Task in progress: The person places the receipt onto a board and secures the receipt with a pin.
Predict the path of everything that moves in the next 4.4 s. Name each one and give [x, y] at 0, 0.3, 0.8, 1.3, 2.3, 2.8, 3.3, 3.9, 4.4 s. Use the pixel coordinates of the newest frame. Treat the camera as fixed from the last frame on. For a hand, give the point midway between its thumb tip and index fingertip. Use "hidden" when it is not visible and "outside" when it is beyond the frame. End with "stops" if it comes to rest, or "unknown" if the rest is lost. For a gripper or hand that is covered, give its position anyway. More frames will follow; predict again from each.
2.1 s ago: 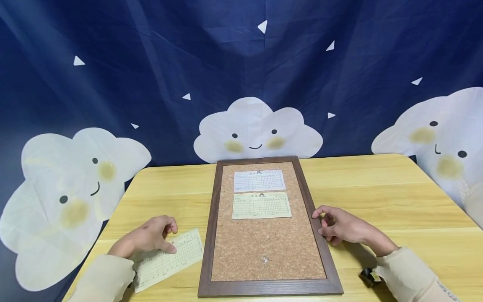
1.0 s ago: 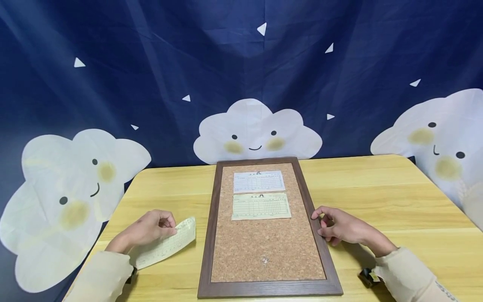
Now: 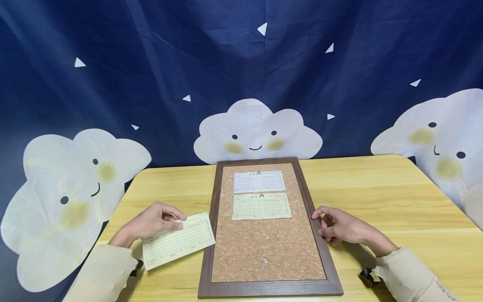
pale yellow paper receipt: [178, 240] [183, 238] [192, 236] [198, 236] [214, 235] [220, 234] [227, 236] [236, 237] [240, 236]
left hand: [181, 225] [186, 223] [196, 221] [202, 221] [218, 221] [225, 219] [231, 221] [240, 222] [244, 222]
right hand: [314, 228] [314, 228] [314, 227] [309, 223] [289, 225] [283, 227] [278, 230] [272, 235] [272, 235]

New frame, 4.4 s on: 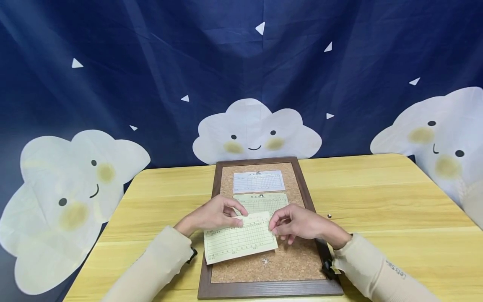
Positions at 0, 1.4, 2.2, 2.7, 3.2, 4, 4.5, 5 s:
pale yellow paper receipt: [240, 237] [255, 238] [261, 238] stops
left hand: [244, 222] [243, 228] [236, 226] stops
right hand: [271, 235] [284, 235] [290, 237] stops

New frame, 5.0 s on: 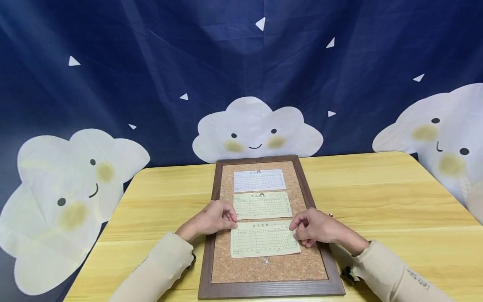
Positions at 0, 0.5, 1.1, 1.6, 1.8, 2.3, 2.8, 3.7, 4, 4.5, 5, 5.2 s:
left hand: [234, 226] [234, 226] [236, 233] [236, 240] stops
right hand: [292, 237] [295, 238] [292, 240] [292, 239] [291, 239] [291, 238] [292, 237] [299, 230] [303, 229] [307, 228] [315, 226] [317, 225]

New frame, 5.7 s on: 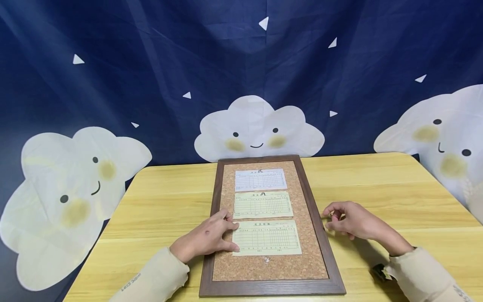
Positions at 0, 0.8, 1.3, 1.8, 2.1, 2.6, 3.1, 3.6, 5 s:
small metal push pin: [331, 215] [331, 215] [331, 215] [330, 215] [330, 215] [331, 212] [332, 212] [332, 212] [322, 207]
right hand: [324, 224] [332, 220] [331, 220] [331, 219] [332, 218] [331, 214] [333, 215] [333, 217] [324, 211]

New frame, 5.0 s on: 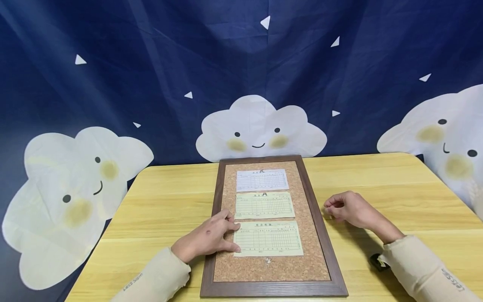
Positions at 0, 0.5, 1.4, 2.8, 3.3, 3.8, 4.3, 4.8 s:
small metal push pin: [325, 208] [324, 207] [321, 205] [304, 205] [295, 206] [290, 206] [284, 208] [276, 211]
right hand: [326, 212] [324, 209] [321, 206] [304, 207] [297, 208] [291, 208] [284, 209] [277, 212]

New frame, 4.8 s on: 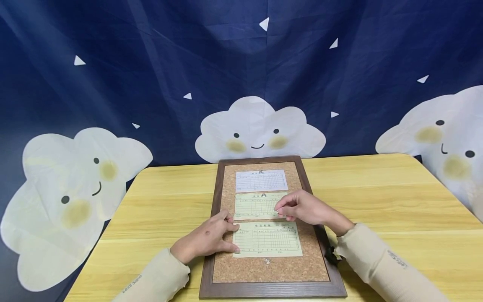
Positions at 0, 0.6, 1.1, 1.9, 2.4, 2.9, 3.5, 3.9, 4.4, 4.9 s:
small metal push pin: [275, 211] [268, 218] [265, 222] stops
right hand: [277, 213] [270, 218] [266, 224] [263, 223] stops

